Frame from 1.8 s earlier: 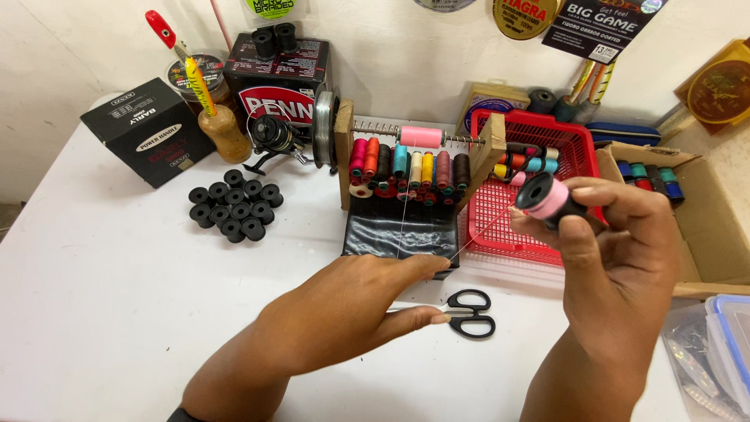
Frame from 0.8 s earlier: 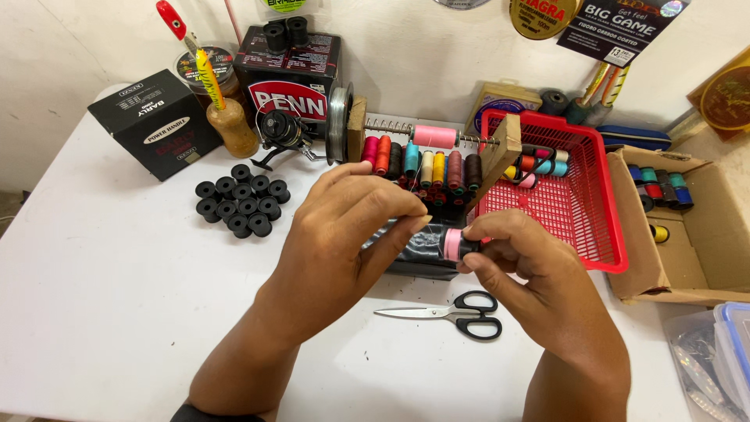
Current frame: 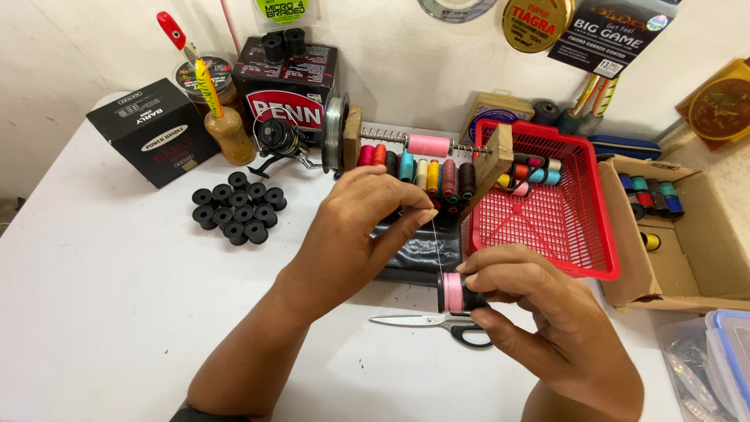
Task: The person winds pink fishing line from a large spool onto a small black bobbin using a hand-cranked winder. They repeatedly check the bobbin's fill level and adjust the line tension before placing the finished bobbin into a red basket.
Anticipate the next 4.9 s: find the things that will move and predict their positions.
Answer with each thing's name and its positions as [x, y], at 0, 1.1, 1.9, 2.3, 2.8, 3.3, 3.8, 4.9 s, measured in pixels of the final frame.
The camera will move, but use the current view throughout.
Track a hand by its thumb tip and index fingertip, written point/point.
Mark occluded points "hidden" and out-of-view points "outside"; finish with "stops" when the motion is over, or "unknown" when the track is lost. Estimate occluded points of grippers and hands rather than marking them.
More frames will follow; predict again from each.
small black bobbin with pink line: [458, 293] [525, 198] [469, 221] [456, 242] [448, 260] [450, 256] [448, 260] [472, 226]
left hand: [427, 214]/[426, 211] [459, 234]/[457, 235] [449, 231]/[443, 234] [439, 226]/[437, 225] [441, 237]/[438, 235] [435, 227]/[433, 227] [437, 227]/[438, 227] [451, 234]/[463, 205]
right hand: [474, 314]/[468, 284] [541, 217]/[551, 194] [479, 238]/[482, 209] [469, 259]/[464, 229] [467, 273]/[456, 243] [471, 265]/[456, 235] [470, 270]/[458, 239] [503, 232]/[493, 217]

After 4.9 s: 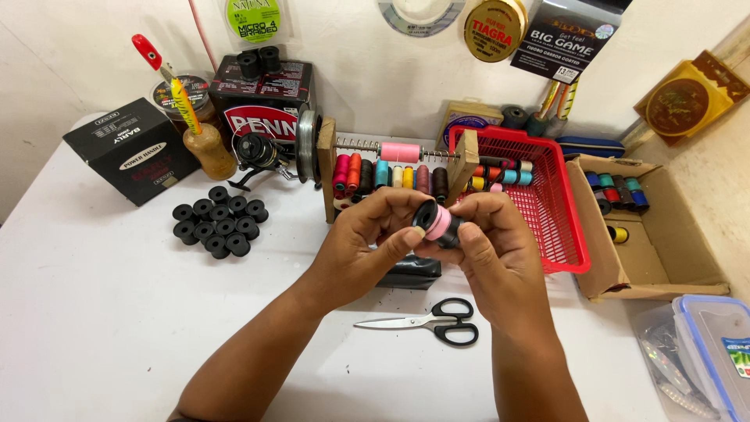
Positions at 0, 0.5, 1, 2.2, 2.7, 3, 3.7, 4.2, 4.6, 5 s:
small black bobbin with pink line: [438, 224] [430, 222] [426, 219] [426, 227] [423, 216] [419, 221] [414, 225] [413, 225] [408, 225] [413, 229]
left hand: [418, 232]/[430, 205] [413, 221]/[424, 204] [409, 222]/[425, 196] [406, 241]/[426, 195] [404, 230]/[416, 194] [403, 234]/[415, 196] [400, 241]/[415, 198] [401, 241]/[411, 201] [404, 247]/[414, 199] [397, 244]/[416, 204]
right hand: [467, 228]/[458, 214] [427, 249]/[439, 206] [425, 242]/[437, 209] [431, 252]/[448, 203] [423, 239]/[424, 214] [422, 245]/[428, 217] [419, 251]/[429, 215] [413, 246]/[432, 211] [412, 241]/[415, 218] [416, 250]/[431, 214]

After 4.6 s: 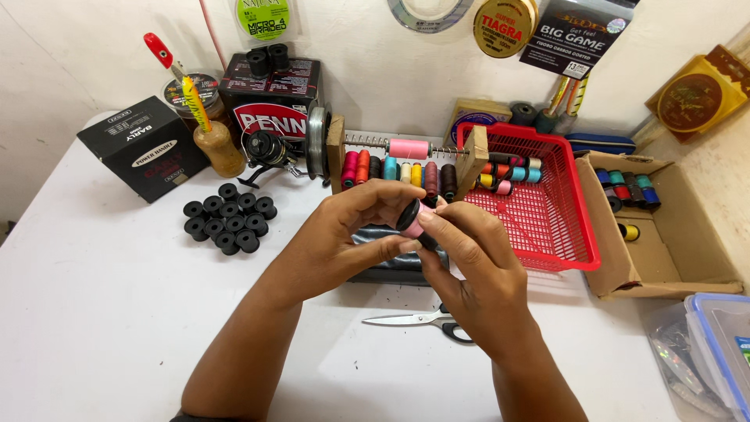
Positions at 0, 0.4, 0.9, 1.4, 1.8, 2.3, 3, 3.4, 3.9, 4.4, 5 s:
small black bobbin with pink line: [418, 223] [423, 227] [420, 228] [420, 232] [421, 235] [429, 234] [455, 211] [486, 195] [493, 187] [454, 215] [427, 257]
left hand: [415, 244]/[424, 197] [407, 242]/[426, 201] [410, 247]/[422, 205] [409, 255]/[419, 201] [408, 256]/[419, 214] [406, 249]/[417, 196] [417, 251]/[423, 232] [413, 254]/[413, 247] [404, 266]/[401, 261] [403, 246]/[399, 244] [388, 199]/[385, 195]
right hand: [422, 239]/[426, 215] [426, 248]/[442, 212] [422, 246]/[423, 221] [427, 251]/[423, 223] [426, 255]/[435, 213] [434, 258]/[448, 212] [453, 234]/[481, 203] [488, 217]/[507, 187] [513, 186]/[505, 178] [466, 219]/[463, 202] [436, 276]/[430, 247]

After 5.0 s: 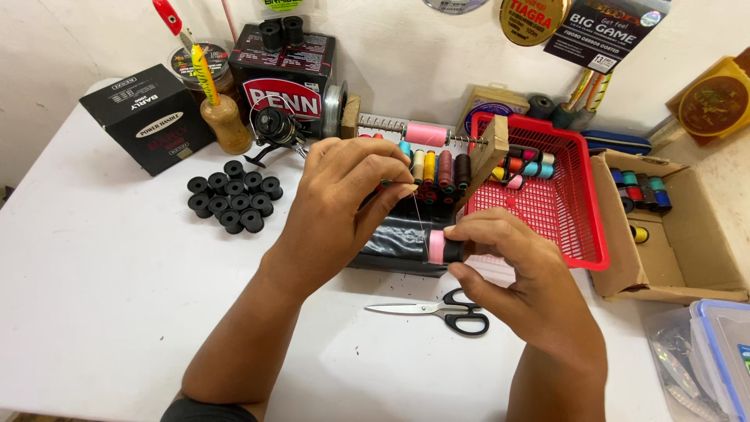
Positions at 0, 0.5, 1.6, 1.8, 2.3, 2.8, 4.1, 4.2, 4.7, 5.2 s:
small black bobbin with pink line: [443, 247] [464, 272] [570, 190] [546, 185] [470, 212] [431, 258] [528, 212] [522, 202] [494, 204] [459, 230]
left hand: [409, 184]/[406, 179] [422, 193]/[421, 195] [439, 312]/[444, 262] [436, 323]/[438, 275] [402, 261]/[396, 268] [381, 211]/[382, 213] [438, 269]/[435, 253] [437, 283]/[438, 260] [431, 305]/[433, 272] [407, 251]/[404, 246]
right hand: [451, 267]/[447, 237] [475, 296]/[477, 260] [606, 209]/[595, 181] [573, 202]/[570, 177] [480, 225]/[483, 202] [440, 280]/[435, 248] [545, 240]/[563, 207] [537, 225]/[550, 197] [505, 218]/[517, 199] [470, 247]/[475, 217]

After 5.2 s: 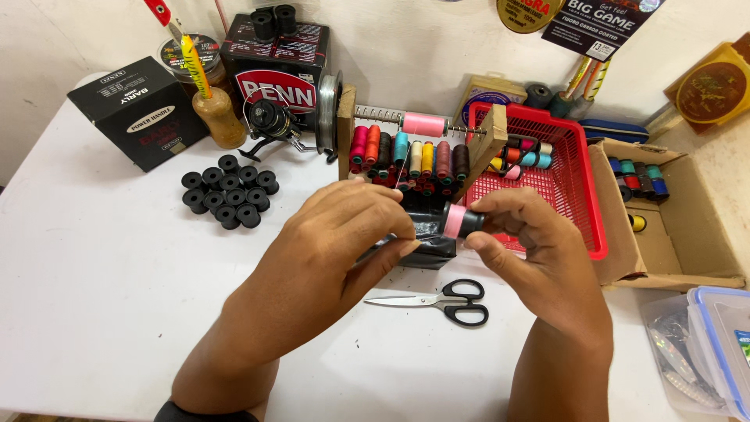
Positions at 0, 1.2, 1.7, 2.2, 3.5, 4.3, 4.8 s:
small black bobbin with pink line: [461, 222] [478, 302] [565, 228] [534, 189] [451, 281] [603, 238] [544, 186]
left hand: [410, 243]/[406, 239] [430, 228]/[425, 227] [460, 312]/[456, 208] [444, 316]/[446, 267] [416, 215]/[410, 213] [455, 308]/[464, 230] [443, 336]/[455, 269]
right hand: [472, 239]/[476, 208] [502, 329]/[495, 285] [608, 251]/[605, 218] [561, 200]/[561, 181] [464, 305]/[462, 271] [651, 268]/[637, 224] [580, 202]/[574, 177]

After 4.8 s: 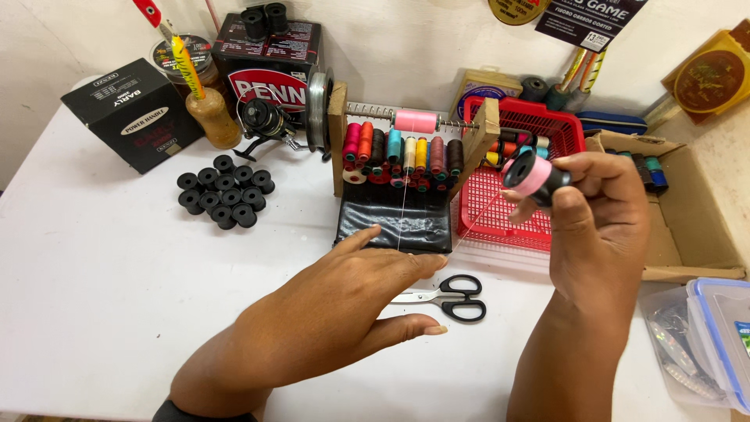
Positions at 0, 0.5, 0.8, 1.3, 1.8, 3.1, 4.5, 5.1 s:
small black bobbin with pink line: [534, 178] [480, 188] [453, 207] [435, 244] [435, 267] [518, 170] [437, 270] [521, 237]
left hand: [434, 331]/[446, 264] [413, 292]/[408, 275] [390, 245]/[389, 248] [384, 210]/[385, 209] [391, 193]/[388, 195] [425, 300]/[434, 255] [397, 212]/[396, 210] [437, 230]/[440, 234]
right hand: [570, 193]/[564, 168] [497, 196]/[503, 177] [466, 221]/[470, 198] [445, 265]/[446, 236] [449, 293]/[445, 264] [540, 182]/[547, 160] [449, 292]/[448, 262] [539, 267]/[565, 231]

